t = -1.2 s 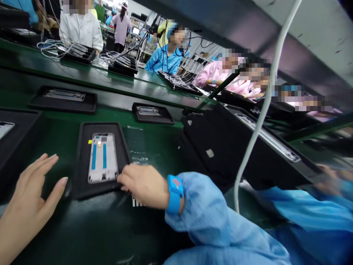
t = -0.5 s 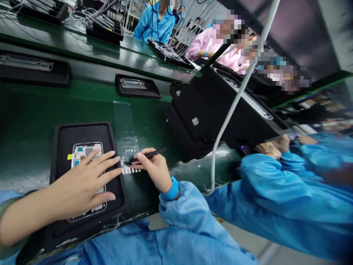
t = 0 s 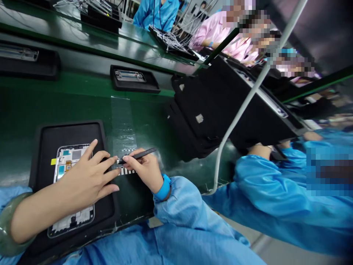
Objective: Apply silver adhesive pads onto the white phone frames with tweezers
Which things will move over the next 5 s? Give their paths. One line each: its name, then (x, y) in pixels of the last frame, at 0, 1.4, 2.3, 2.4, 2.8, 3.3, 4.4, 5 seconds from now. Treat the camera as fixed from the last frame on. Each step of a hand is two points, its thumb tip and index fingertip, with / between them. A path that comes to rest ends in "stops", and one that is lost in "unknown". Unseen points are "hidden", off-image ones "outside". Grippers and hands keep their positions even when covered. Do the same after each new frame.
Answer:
black tweezers: (137, 156) (91, 127) (85, 134) (85, 135) (87, 127) (86, 130) (88, 131) (82, 134)
silver adhesive pad: hidden (66, 141) (65, 149) (65, 149) hidden hidden hidden hidden
left hand: (119, 185)/(120, 170) (65, 185)/(69, 155) (65, 190)/(67, 159) (65, 186)/(69, 156) (68, 176)/(72, 158) (70, 177)/(73, 153) stops
right hand: (123, 157)/(128, 158) (72, 126)/(79, 129) (64, 140)/(71, 139) (64, 141)/(70, 140) (66, 129)/(74, 131) (70, 137)/(72, 130) (69, 137)/(71, 132) (64, 140)/(67, 136)

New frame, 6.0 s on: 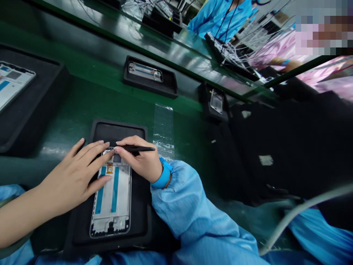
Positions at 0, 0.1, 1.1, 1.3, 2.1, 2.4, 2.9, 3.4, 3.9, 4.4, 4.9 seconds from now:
black tweezers: (134, 149) (134, 146) (137, 144) (146, 146) (133, 150) (136, 142) (134, 144) (135, 143) (131, 147) (136, 140) (135, 143)
right hand: (115, 148)/(115, 146) (116, 147)/(116, 144) (117, 147)/(118, 146) (123, 145)/(124, 142) (116, 147)/(117, 145) (117, 145)/(118, 143) (115, 145)/(118, 142) (117, 144)/(118, 142) (114, 147)/(115, 145) (117, 140)/(119, 141) (118, 142)/(119, 143)

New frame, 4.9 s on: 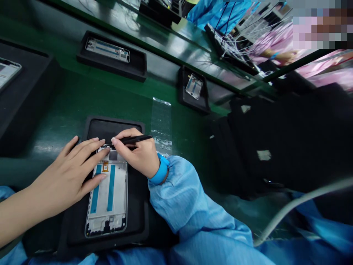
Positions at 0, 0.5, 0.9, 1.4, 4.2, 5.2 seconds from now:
black foam tray: (108, 184) (108, 184) (108, 184) (112, 185) (216, 73) (216, 73)
white phone frame: (108, 189) (108, 189) (108, 189) (110, 190) (226, 73) (226, 73)
black foam tray: (194, 89) (194, 89) (194, 89) (194, 89) hidden (114, 167)
white phone frame: (194, 86) (194, 86) (194, 86) (194, 86) hidden (112, 149)
black tweezers: (131, 140) (119, 149) (127, 140) (134, 126) (170, 186) (192, 153)
clear plastic sheet of silver pads: (162, 134) (162, 134) (162, 134) (162, 134) (160, 149) (155, 127)
left hand: (103, 176)/(110, 149) (105, 176)/(108, 151) (104, 175)/(109, 150) (105, 168)/(110, 148) unknown
right hand: (114, 139)/(114, 140) (112, 142)/(110, 145) (111, 140)/(113, 140) (131, 128)/(130, 123) (162, 190)/(161, 175) (185, 150)/(188, 152)

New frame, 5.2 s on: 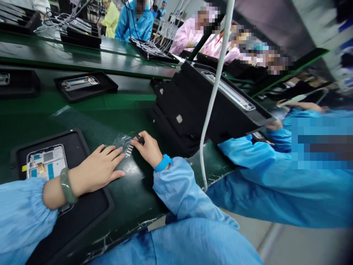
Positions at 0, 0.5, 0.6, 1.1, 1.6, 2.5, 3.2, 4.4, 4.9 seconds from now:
black tweezers: (139, 140) (139, 140) (139, 140) (139, 139) (144, 138) (143, 145) (148, 145) (147, 147) (139, 149)
left hand: (125, 174)/(125, 156) (137, 169)/(134, 151) (137, 169)/(135, 149) (139, 169)/(139, 149) (132, 148)/(135, 145) (132, 155)/(133, 145) stops
right hand: (133, 140)/(135, 140) (137, 141)/(137, 142) (137, 141)/(137, 142) (138, 139)/(137, 141) (138, 140)/(140, 141) (137, 144)/(138, 144) (138, 145)/(137, 146) (137, 149)/(136, 149) (135, 150)/(135, 149)

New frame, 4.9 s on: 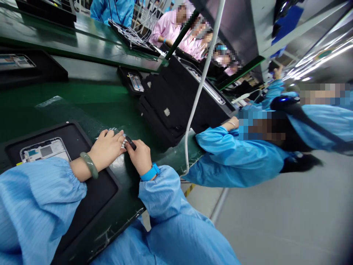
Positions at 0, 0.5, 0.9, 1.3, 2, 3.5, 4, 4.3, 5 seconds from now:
black tweezers: (130, 143) (135, 143) (135, 143) (132, 143) (136, 144) (130, 152) (135, 151) (133, 151) (144, 138)
left hand: (123, 148)/(123, 139) (124, 148)/(124, 138) (124, 148)/(124, 138) (125, 148)/(123, 138) (124, 152)/(123, 138) (120, 148)/(124, 138) (121, 149)/(125, 139) (120, 150)/(125, 139) (121, 158)/(129, 148)
right hand: (126, 144)/(125, 143) (128, 144)/(127, 144) (128, 145)/(127, 145) (127, 146)/(126, 145) (126, 147)/(125, 149) (125, 153)/(124, 152) (126, 153)/(124, 154) (123, 155)/(123, 157) (137, 133)/(139, 137)

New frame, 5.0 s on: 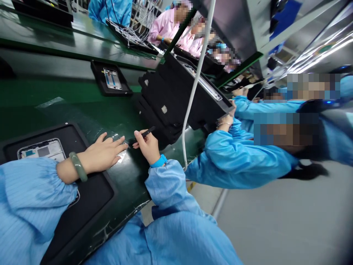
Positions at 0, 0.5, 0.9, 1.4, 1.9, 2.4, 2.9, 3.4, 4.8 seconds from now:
black foam tray: (57, 185) (57, 185) (57, 185) (57, 185) (57, 185) (57, 185) (57, 185) (62, 203) (76, 201)
white phone frame: (46, 173) (46, 173) (46, 173) (46, 173) (46, 173) (46, 173) (46, 173) (60, 209) (65, 208)
black tweezers: (142, 136) (139, 131) (139, 130) (114, 138) (90, 152) (78, 150) (86, 125) (65, 145) (69, 136)
silver adhesive pad: hidden hidden hidden (88, 152) (67, 171) (52, 170) (56, 139) (38, 170) hidden
left hand: (119, 156)/(127, 146) (119, 156)/(127, 147) (119, 156)/(125, 148) (90, 151)/(90, 155) (69, 173)/(67, 182) (61, 175)/(56, 184) (47, 176)/(39, 156) (50, 201)/(44, 181) (49, 199)/(45, 176)
right hand: (135, 131)/(137, 135) (130, 128)/(135, 133) (133, 121)/(136, 128) (107, 127)/(109, 136) (63, 162)/(76, 159) (52, 161)/(67, 155) (75, 117)/(82, 123) (37, 154)/(56, 150) (46, 142)/(58, 141)

